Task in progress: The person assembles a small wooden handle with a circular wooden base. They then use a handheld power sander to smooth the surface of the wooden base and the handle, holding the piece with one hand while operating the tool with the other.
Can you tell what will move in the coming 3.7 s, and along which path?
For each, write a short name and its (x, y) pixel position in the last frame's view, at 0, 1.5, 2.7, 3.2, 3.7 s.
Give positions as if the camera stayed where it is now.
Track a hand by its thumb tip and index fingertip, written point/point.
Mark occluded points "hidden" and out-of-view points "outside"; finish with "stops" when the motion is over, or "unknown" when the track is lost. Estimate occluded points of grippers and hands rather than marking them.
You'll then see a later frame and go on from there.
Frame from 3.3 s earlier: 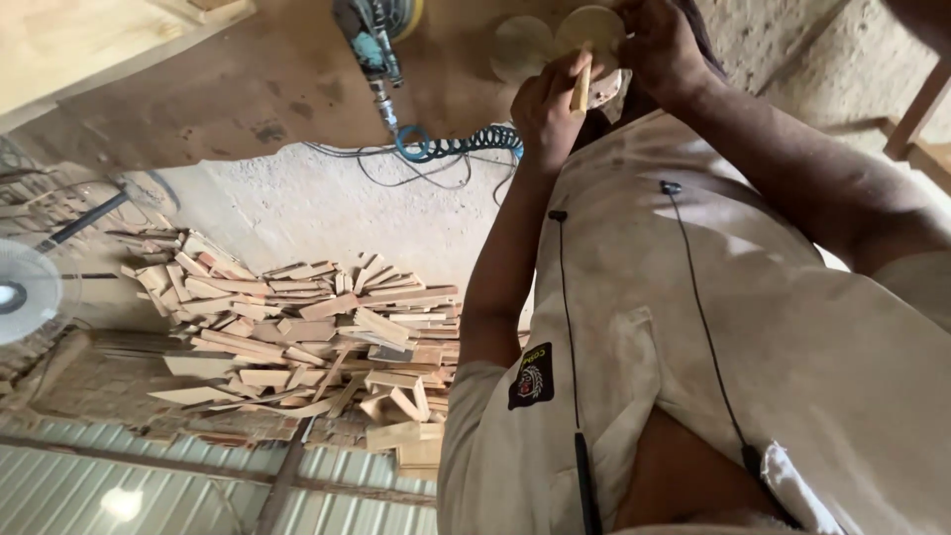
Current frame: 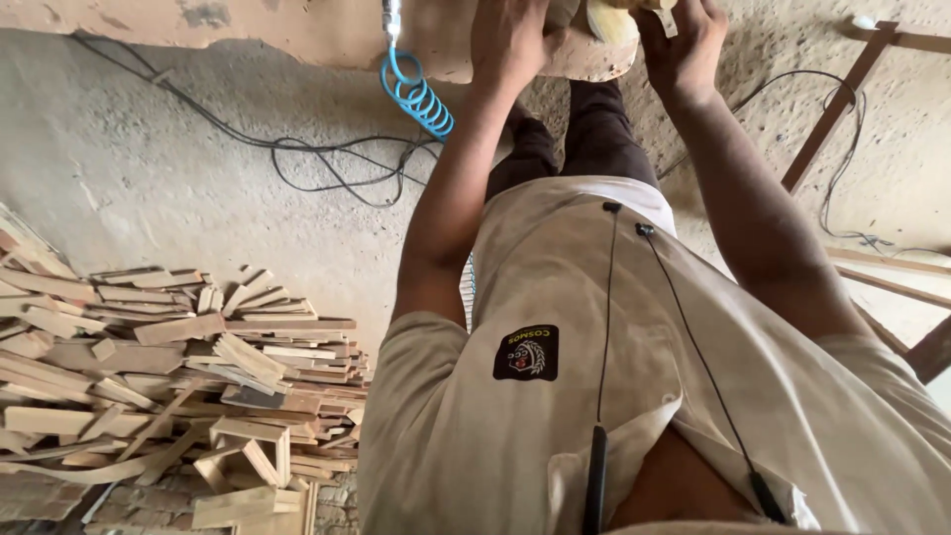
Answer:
wooden dowel handle: (664, 18) outside outside outside hidden
round wooden base disc: (612, 18) outside (524, 10) outside outside
right hand: (643, 7)/outside outside (539, 3)/outside outside outside

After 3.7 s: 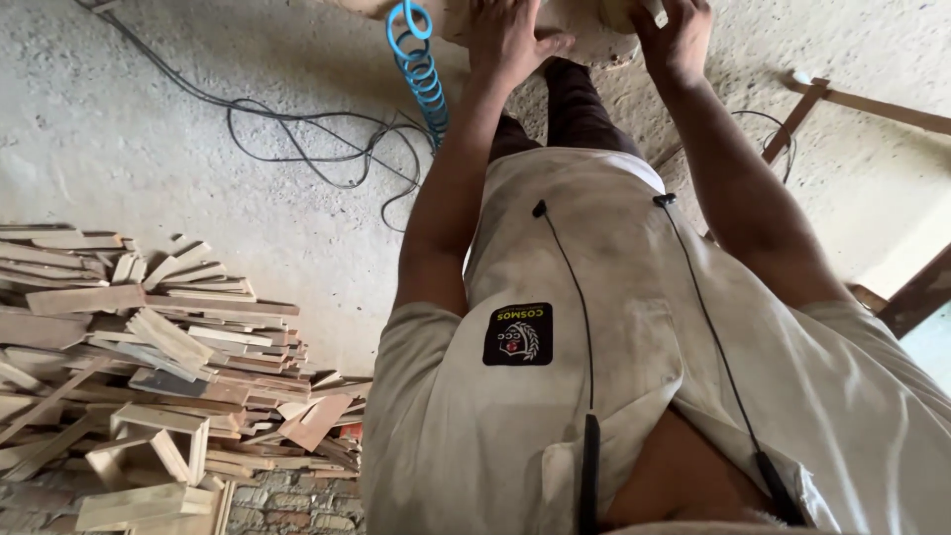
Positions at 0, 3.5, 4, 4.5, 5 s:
wooden dowel handle: hidden outside outside (571, 7) (489, 45)
round wooden base disc: (621, 12) (550, 26) stops
right hand: (633, 9)/outside outside outside (567, 35)/(563, 8) (506, 102)/(498, 83)

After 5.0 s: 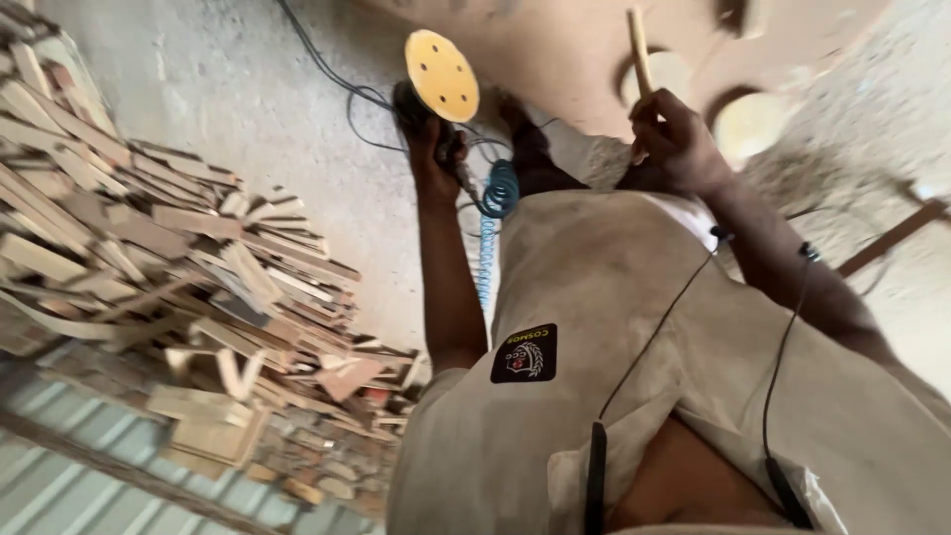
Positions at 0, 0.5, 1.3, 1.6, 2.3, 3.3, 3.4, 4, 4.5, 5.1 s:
wooden dowel handle: (642, 67) (668, 84) (675, 127) (665, 120) (652, 129) (676, 128) (673, 131) (647, 124) (683, 120) (672, 122)
orbital air sander with yellow pad: (434, 89) (518, 63) (687, 78) (686, 65) (670, 78) (672, 84) (674, 93) (678, 73) (669, 65) (683, 77)
left hand: (430, 118)/(400, 89) (507, 100)/(476, 49) (648, 107)/(703, 66) (645, 94)/(700, 47) (628, 104)/(681, 63) (637, 105)/(688, 70) (634, 112)/(688, 79) (645, 98)/(704, 55) (634, 94)/(681, 52) (642, 100)/(696, 60)
right hand: (644, 123)/(641, 105) (670, 132)/(680, 119) (683, 130)/(666, 152) (663, 136)/(653, 155) (647, 144)/(648, 153) (682, 136)/(663, 158) (675, 138)/(657, 160) (644, 140)/(650, 152) (685, 138)/(667, 164) (665, 141)/(651, 160)

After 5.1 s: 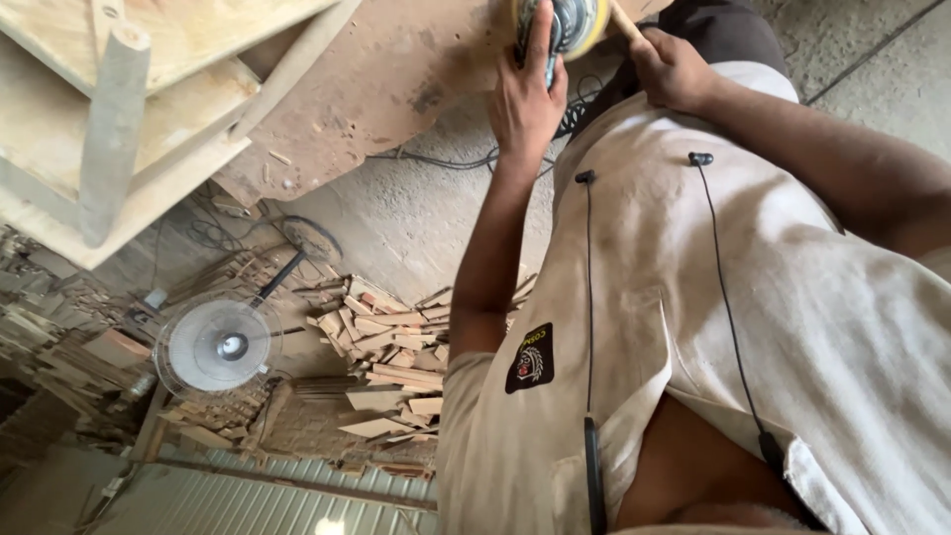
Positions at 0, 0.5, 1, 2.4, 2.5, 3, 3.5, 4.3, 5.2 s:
wooden dowel handle: (624, 24) (615, 32) (620, 30) (617, 25) (622, 18) outside outside outside (575, 30)
orbital air sander with yellow pad: (560, 22) (560, 13) (561, 16) (562, 14) (564, 14) (504, 63) (489, 88) (477, 90) (512, 22)
left hand: (560, 63)/(544, 14) (568, 42)/outside (564, 48)/outside (564, 39)/outside (567, 41)/outside (521, 98)/(449, 74) (511, 123)/(438, 115) (501, 128)/(428, 121) (524, 67)/(489, 13)
right hand: (633, 44)/(643, 67) (627, 58)/(650, 52) (632, 46)/(643, 72) (632, 35)/(635, 65) (639, 21)/(641, 56) (655, 20)/(661, 2) unknown

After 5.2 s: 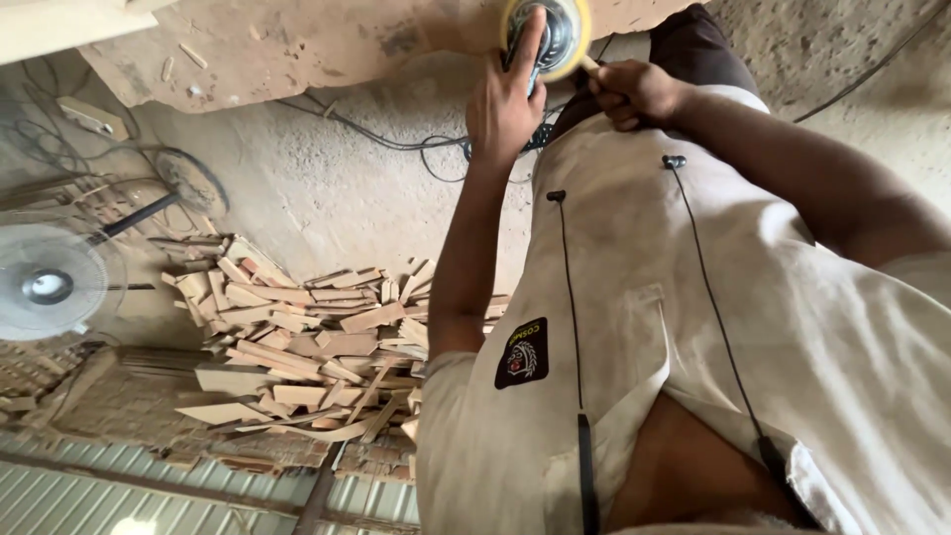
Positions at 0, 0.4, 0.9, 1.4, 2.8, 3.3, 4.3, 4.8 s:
wooden dowel handle: (588, 64) (590, 66) (601, 55) (597, 67) (608, 65) (614, 68) (590, 77) (594, 77)
orbital air sander with yellow pad: (544, 36) (551, 31) (558, 33) (566, 31) (573, 37) (577, 40) (557, 36) (559, 37)
left hand: (538, 81)/(530, 19) (538, 70)/(534, 8) (547, 75)/(537, 19) (555, 77)/(562, 9) (557, 76)/(546, 16) (561, 85)/(552, 26) (552, 79)/(549, 8) (546, 77)/(540, 12)
right hand: (599, 72)/(599, 90) (605, 71)/(605, 93) (614, 56)/(618, 80) (601, 84)/(609, 91) (618, 66)/(620, 91) (626, 66)/(629, 89) (600, 102)/(610, 101) (602, 89)/(608, 113)

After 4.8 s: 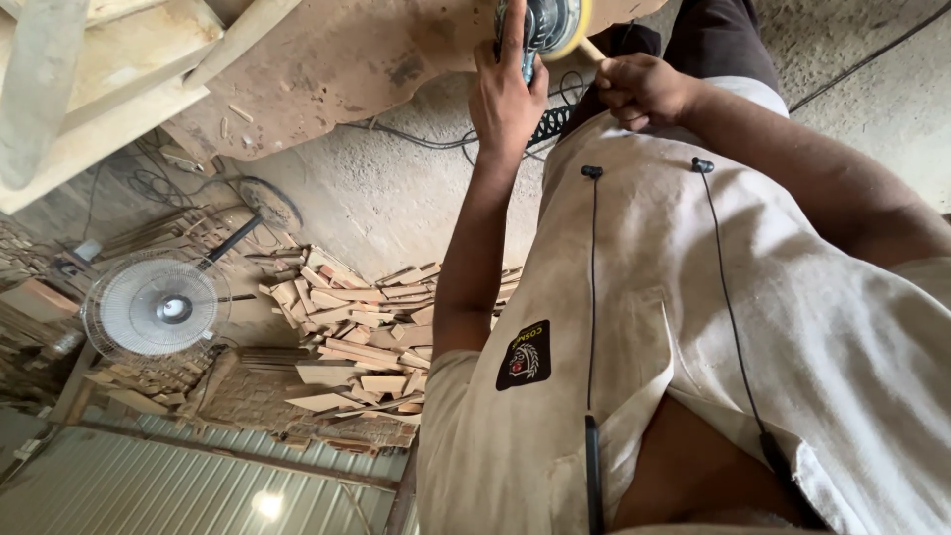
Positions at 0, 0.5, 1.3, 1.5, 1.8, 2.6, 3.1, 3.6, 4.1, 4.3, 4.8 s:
wooden dowel handle: (591, 51) (590, 27) (601, 40) (605, 48) (602, 54) (613, 52) (626, 59) (632, 70) (606, 52) (608, 52) (593, 28)
orbital air sander with yellow pad: (542, 21) (523, 31) (543, 28) (550, 27) (561, 19) (557, 24) (583, 28) (597, 34) (565, 18) (572, 23) (531, 18)
left hand: (538, 63)/(513, 2) (517, 71)/(478, 29) (541, 77)/(520, 18) (546, 76)/(531, 13) (558, 66)/outside (550, 66)/(533, 8) (569, 71)/(562, 13) (578, 73)/(578, 11) (560, 65)/(554, 2) (563, 68)/(558, 4) (526, 56)/(483, 8)
right hand: (603, 62)/(613, 87) (625, 41)/(617, 71) (614, 62)/(620, 80) (611, 63)/(617, 85) (606, 65)/(617, 79) (626, 49)/(630, 79) (633, 45)/(629, 71) (635, 49)/(632, 76) (609, 69)/(632, 49) (606, 69)/(630, 42) (617, 50)/(614, 73)

